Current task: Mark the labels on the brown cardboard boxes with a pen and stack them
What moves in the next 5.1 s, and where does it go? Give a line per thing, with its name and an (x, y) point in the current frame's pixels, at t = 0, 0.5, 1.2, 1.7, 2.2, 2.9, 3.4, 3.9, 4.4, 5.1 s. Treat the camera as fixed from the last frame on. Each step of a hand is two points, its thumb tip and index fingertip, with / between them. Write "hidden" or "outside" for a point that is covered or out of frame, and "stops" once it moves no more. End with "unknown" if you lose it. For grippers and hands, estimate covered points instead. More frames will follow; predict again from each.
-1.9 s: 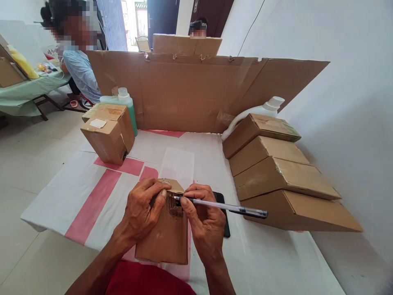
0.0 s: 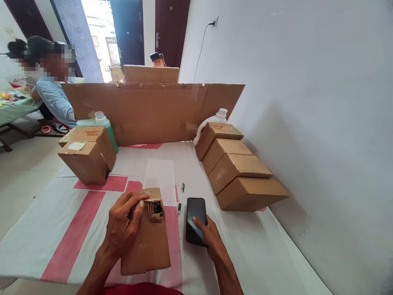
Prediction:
black smartphone: (196, 221) (177, 240) (158, 242) (161, 246) (167, 241) (204, 211) stops
brown cardboard box with torn corner: (147, 234) (140, 240) (132, 246) (129, 248) (134, 245) (144, 218) (145, 206) (145, 221) (136, 195) (68, 187)
left hand: (141, 202)/(149, 198) (142, 204)/(150, 201) (142, 203)/(151, 203) (142, 202)/(154, 198) (142, 201)/(152, 198) (141, 184)/(147, 177) unknown
right hand: (192, 215)/(192, 214) (195, 216)/(154, 244) (174, 218)/(136, 246) (176, 230)/(152, 236) (177, 221)/(147, 233) (204, 201)/(207, 207) (154, 232)/(158, 205) (173, 215)/(168, 205) (150, 209)/(149, 200) (83, 200)/(102, 178)

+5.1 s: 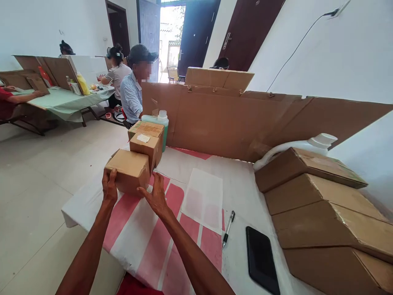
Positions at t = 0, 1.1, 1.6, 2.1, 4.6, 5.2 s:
brown cardboard box with dark ring mark: (338, 274) (338, 274) (338, 274) (363, 268) (192, 241) (185, 238)

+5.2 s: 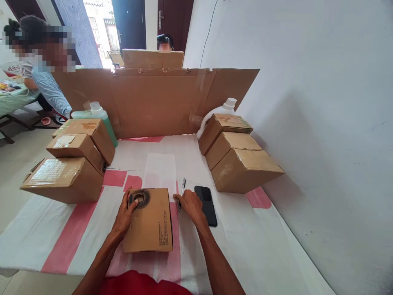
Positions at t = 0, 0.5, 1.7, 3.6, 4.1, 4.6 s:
black and clear pen: (182, 195) (178, 182) (188, 173) (188, 180) stops
black smartphone: (207, 206) (207, 206) (207, 206) (152, 198) (155, 196) (158, 194)
brown cardboard box with dark ring mark: (149, 220) (159, 207) (164, 205) hidden hidden (166, 211)
left hand: (137, 197)/(132, 187) (153, 196)/(147, 183) (152, 195)/(147, 183) unknown
right hand: (177, 193)/(181, 197) (167, 178)/(169, 181) (184, 172)/(187, 174) (160, 189)/(145, 192) (162, 191)/(153, 187) (168, 188)/(154, 188)

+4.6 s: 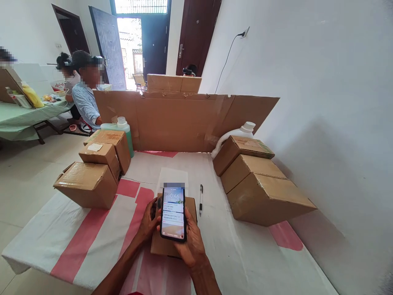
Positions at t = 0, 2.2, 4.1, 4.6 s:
black smartphone: (173, 211) hidden (224, 244) (224, 244)
brown cardboard box with dark ring mark: (178, 231) (62, 225) (69, 209) (69, 209)
brown cardboard box with taped top: (269, 199) (269, 199) (279, 207) (163, 199)
left hand: (162, 214)/(158, 199) (29, 239)/(38, 224) (263, 222)/(236, 189) (141, 212)/(141, 196)
right hand: (183, 206)/(169, 204) (92, 238)/(92, 211) (294, 234)/(281, 216) (179, 217)/(176, 206)

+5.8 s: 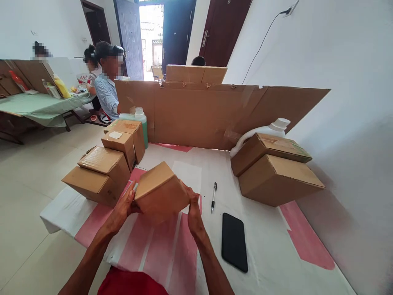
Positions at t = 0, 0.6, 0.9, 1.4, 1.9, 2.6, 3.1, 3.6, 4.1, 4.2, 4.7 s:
black and clear pen: (214, 197) (214, 197) (214, 197) (214, 197) (214, 197) (217, 192) (245, 195) (228, 191) (251, 191) (224, 196) (224, 205)
brown cardboard box with taped top: (161, 193) (164, 193) (169, 219) (170, 233) (179, 232) (182, 228) (178, 224) (176, 226) (179, 225) (180, 223) (182, 227)
left hand: (132, 192)/(140, 185) (147, 182)/(148, 185) (151, 189)/(157, 195) (172, 191)/(169, 185) (184, 200)/(172, 192) (183, 202)/(178, 188) (195, 212)/(182, 183) (195, 211)/(182, 183) (193, 208)/(180, 183) stops

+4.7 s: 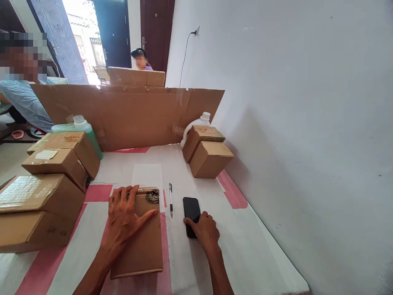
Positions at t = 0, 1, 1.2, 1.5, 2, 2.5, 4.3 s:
black smartphone: (192, 216) (142, 242) (143, 238) (147, 233) (153, 228) (185, 211) (175, 224)
brown cardboard box with taped top: (139, 234) (130, 254) (129, 256) (133, 255) (135, 252) (137, 245) (109, 264)
left hand: (152, 206)/(138, 187) (133, 211)/(140, 198) (132, 212)/(139, 198) (132, 218)/(138, 198) (134, 218)/(138, 197) (148, 211)/(135, 193) (72, 259)/(92, 245)
right hand: (188, 217)/(199, 216) (165, 215)/(140, 227) (165, 216)/(141, 224) (169, 216)/(146, 220) (169, 215)/(147, 218) (196, 201)/(181, 205) (127, 240)/(125, 229)

